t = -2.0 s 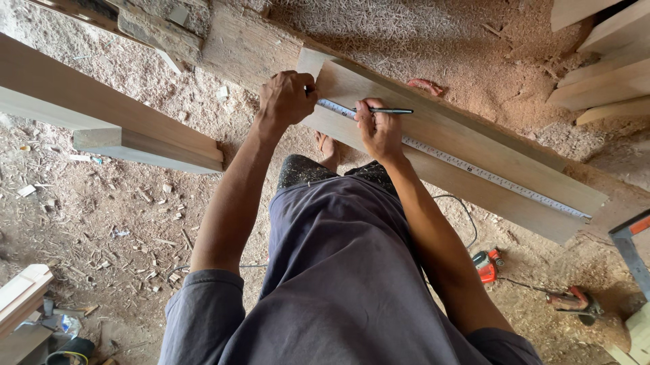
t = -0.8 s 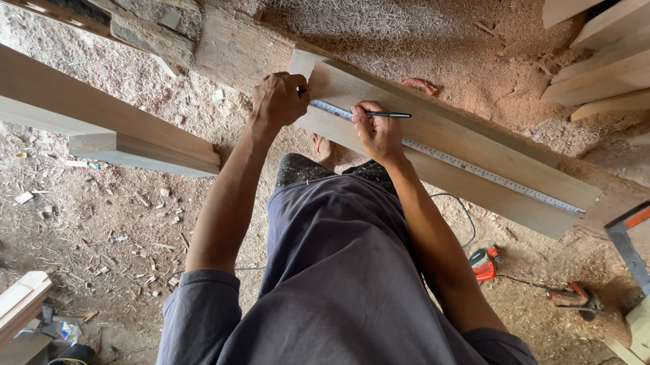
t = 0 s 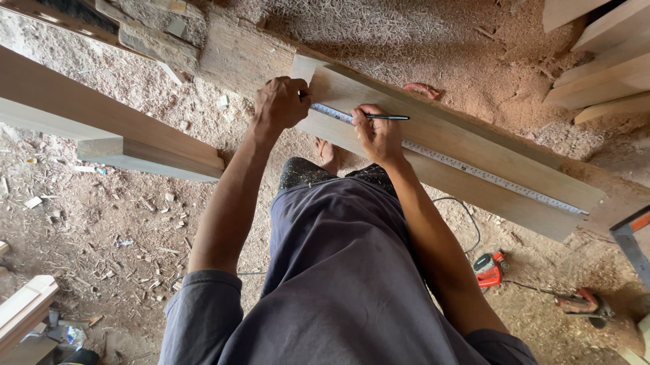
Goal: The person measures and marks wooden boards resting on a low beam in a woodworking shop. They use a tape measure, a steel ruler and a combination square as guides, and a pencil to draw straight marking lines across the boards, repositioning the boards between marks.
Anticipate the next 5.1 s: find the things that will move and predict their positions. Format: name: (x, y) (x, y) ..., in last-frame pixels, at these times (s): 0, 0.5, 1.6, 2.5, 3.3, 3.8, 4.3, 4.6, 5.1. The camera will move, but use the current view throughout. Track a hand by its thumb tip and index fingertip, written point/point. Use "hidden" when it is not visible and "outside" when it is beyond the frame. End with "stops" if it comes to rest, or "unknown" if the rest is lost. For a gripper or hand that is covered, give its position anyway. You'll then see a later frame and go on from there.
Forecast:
red and black tape measure: (299, 95) (300, 95) (298, 96) (310, 107) (325, 110) (308, 107) (311, 106) (310, 106) (303, 100)
black pen: (383, 117) (497, 130) (600, 242) (567, 221) (592, 217) (584, 214) (584, 212) (583, 213) (587, 210)
left hand: (313, 90)/(314, 90) (316, 91)/(315, 87) (326, 101)/(319, 98) (332, 114)/(326, 110) (347, 113)/(342, 106) (321, 101)/(313, 100) (326, 100)/(313, 101) (324, 102)/(311, 100) (321, 100)/(307, 95)
right hand: (345, 100)/(345, 100) (484, 116)/(482, 104) (576, 222)/(571, 221) (536, 205)/(533, 204) (552, 198)/(564, 202) (554, 195)/(564, 200) (554, 194)/(565, 197) stops

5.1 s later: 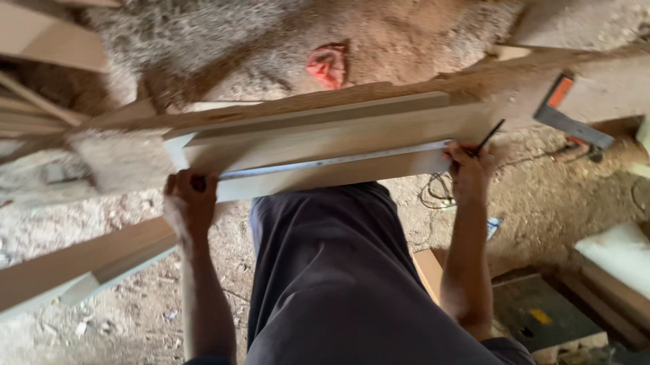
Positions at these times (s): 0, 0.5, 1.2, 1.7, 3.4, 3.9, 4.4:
red and black tape measure: (198, 184) (198, 181) (206, 180) (210, 178) (262, 252) (199, 238) (59, 188)
steel try square with orange handle: (557, 119) (557, 119) hidden hidden (566, 117) (503, 163) (419, 224)
left hand: (214, 172)/(200, 176) (219, 170)/(202, 172) (219, 169)/(203, 171) (220, 170)/(201, 166) (273, 233)/(261, 227) (184, 213)/(179, 205) (78, 163)/(55, 150)
right hand: (452, 136)/(462, 134) (455, 138)/(463, 140) (457, 136)/(465, 135) (455, 137)/(461, 135) (577, 119)/(570, 122) unknown

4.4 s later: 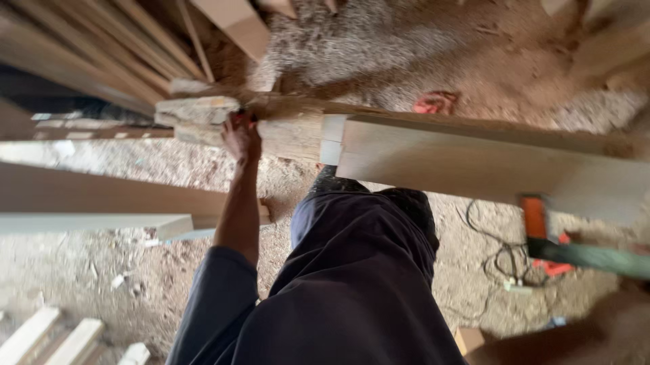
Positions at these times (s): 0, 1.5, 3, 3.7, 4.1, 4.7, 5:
black pen: hidden (377, 166) (378, 166) (394, 155) stops
steel try square with orange handle: (564, 251) (305, 151) stops
left hand: (261, 105)/(254, 88) (298, 127)/(287, 117) (311, 139)/(265, 117) (312, 139)/(263, 116) stops
right hand: outside (380, 171)/(384, 155) (380, 169)/(383, 157) (368, 146)/(367, 145) (363, 144)/(365, 143) stops

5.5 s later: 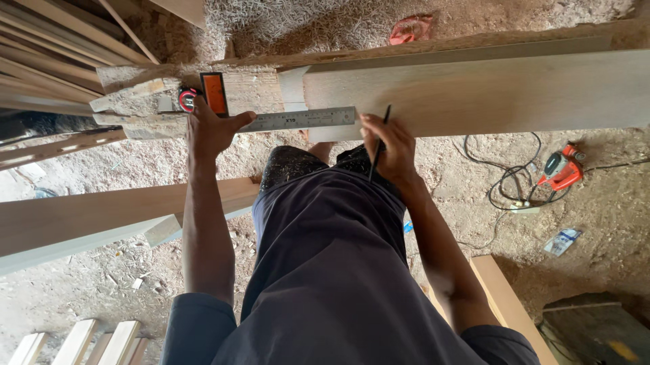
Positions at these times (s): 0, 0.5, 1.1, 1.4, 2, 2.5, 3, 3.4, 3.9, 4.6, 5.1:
black pen: (380, 142) (369, 147) (368, 147) (366, 149) (458, 137) (633, 127) (638, 124) (638, 125) (644, 123) stops
steel try square with orange handle: (265, 122) (265, 122) (264, 122) (265, 122) (355, 127) (515, 111) (522, 110) (531, 107) (534, 104) stops
left hand: (266, 109)/(202, 89) (264, 110)/(206, 94) (265, 109)/(206, 93) (264, 108)/(209, 94) (326, 112)/(305, 116) (492, 109)/(458, 109) (485, 106)/(453, 108) (496, 101)/(464, 103) (502, 97)/(465, 100) (510, 89)/(475, 92) (513, 88)/(475, 91)
right hand: (361, 127)/(362, 116) (357, 137)/(356, 128) (357, 137)/(355, 129) (357, 138)/(355, 131) (440, 122)/(451, 110) (619, 109)/(639, 95) (625, 109)/(642, 97) (625, 109)/(640, 97) (630, 107)/(645, 96) stops

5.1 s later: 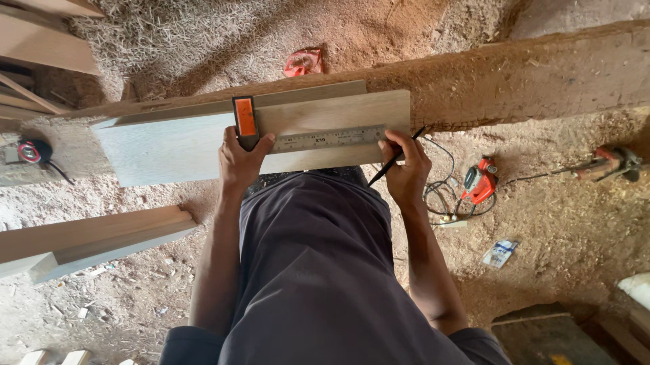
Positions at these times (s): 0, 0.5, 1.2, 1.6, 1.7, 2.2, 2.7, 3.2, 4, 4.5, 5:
black pen: (396, 156) (313, 166) (204, 167) (207, 178) (200, 178) (133, 163) (68, 148) (101, 191) (104, 170) (68, 166) (95, 189)
steel try square with orange handle: (296, 142) (278, 162) (172, 164) (157, 164) (157, 164) (155, 165) (154, 168) (155, 175) (148, 169) (152, 166) (156, 177)
left hand: (274, 132)/(249, 135) (232, 157)/(247, 163) (189, 192)/(191, 184) (172, 188)/(176, 181) (173, 189)/(177, 181) (169, 187)/(176, 181) (165, 188)/(176, 184) stops
right hand: (382, 143)/(390, 132) (302, 160)/(296, 149) (193, 170)/(177, 155) (193, 175)/(180, 163) (185, 174)/(173, 163) (119, 180)/(130, 171) (59, 172)/(84, 165) (74, 197)/(94, 197) (68, 162)/(88, 169) (49, 185)/(80, 177) (70, 199)/(90, 197)

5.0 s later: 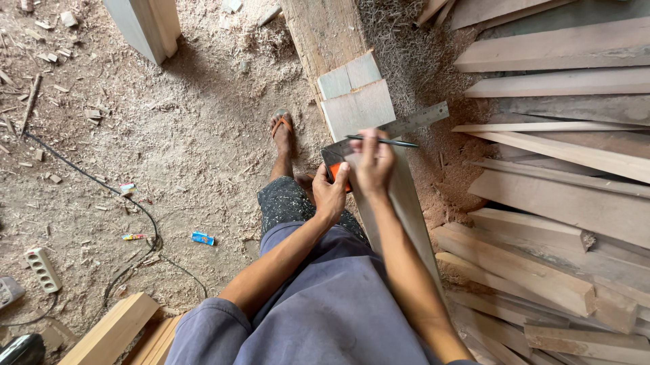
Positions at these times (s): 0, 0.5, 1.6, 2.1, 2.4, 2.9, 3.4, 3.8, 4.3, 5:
black pen: (383, 140) (416, 148) (408, 127) (354, 122) (326, 119) (426, 216) (373, 322) (383, 320) (397, 311) (398, 309)
steel try square with orange handle: (352, 144) (359, 120) (359, 121) (359, 119) (362, 118) (394, 176) (393, 287) (404, 295) (424, 292) (424, 288)
left hand: (348, 157)/(344, 156) (340, 136)/(339, 135) (342, 139)/(340, 138) (344, 133)/(335, 133) (325, 120)/(330, 119) (362, 223)/(367, 216) (356, 317)/(362, 318) (360, 308)/(374, 308) (375, 302)/(414, 306) (380, 308)/(415, 307)
right hand: (368, 114)/(355, 115) (419, 120)/(397, 118) (403, 94)/(382, 100) (383, 60)/(380, 68) (312, 105)/(308, 116) (422, 213)/(413, 207) (368, 317)/(362, 311) (379, 312)/(373, 306) (396, 302)/(387, 301) (395, 300)/(385, 299)

